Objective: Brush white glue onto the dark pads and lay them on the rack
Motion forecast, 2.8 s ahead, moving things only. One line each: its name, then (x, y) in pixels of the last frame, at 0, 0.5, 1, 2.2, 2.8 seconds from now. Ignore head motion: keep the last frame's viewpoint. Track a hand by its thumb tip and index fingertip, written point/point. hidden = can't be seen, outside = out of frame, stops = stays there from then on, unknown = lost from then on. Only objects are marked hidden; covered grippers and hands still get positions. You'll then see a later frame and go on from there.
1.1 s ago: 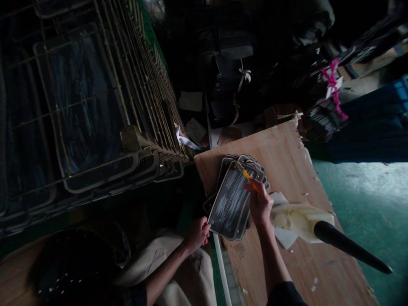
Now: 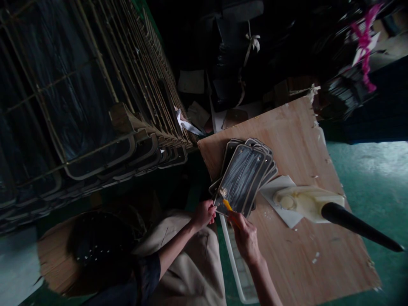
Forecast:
yellow-handled glue brush: (228, 206) (248, 220) (240, 227) (245, 176) (272, 172)
right hand: (233, 222)/(227, 216) (257, 233)/(253, 225) (245, 242)/(242, 232) (252, 187)/(251, 181) (275, 187)/(275, 180)

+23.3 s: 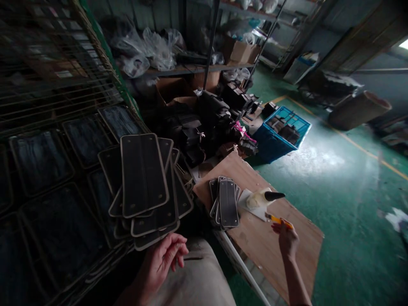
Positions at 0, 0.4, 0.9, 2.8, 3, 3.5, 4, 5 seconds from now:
yellow-handled glue brush: (279, 221) (260, 204) (259, 205) (227, 170) (152, 156) (130, 136) (129, 200) (111, 191)
left hand: (179, 240)/(184, 242) (212, 232)/(204, 247) (218, 227)/(215, 235) (137, 215)/(139, 204) (129, 218)/(133, 208) (122, 220)/(126, 215) (114, 221)/(122, 215) (113, 222)/(118, 216)
right hand: (282, 220)/(279, 219) (260, 202)/(258, 203) (259, 207)/(257, 205) (225, 171)/(222, 167) (153, 158)/(155, 152) (129, 138)/(134, 135) (133, 198)/(136, 196) (115, 185)/(119, 186)

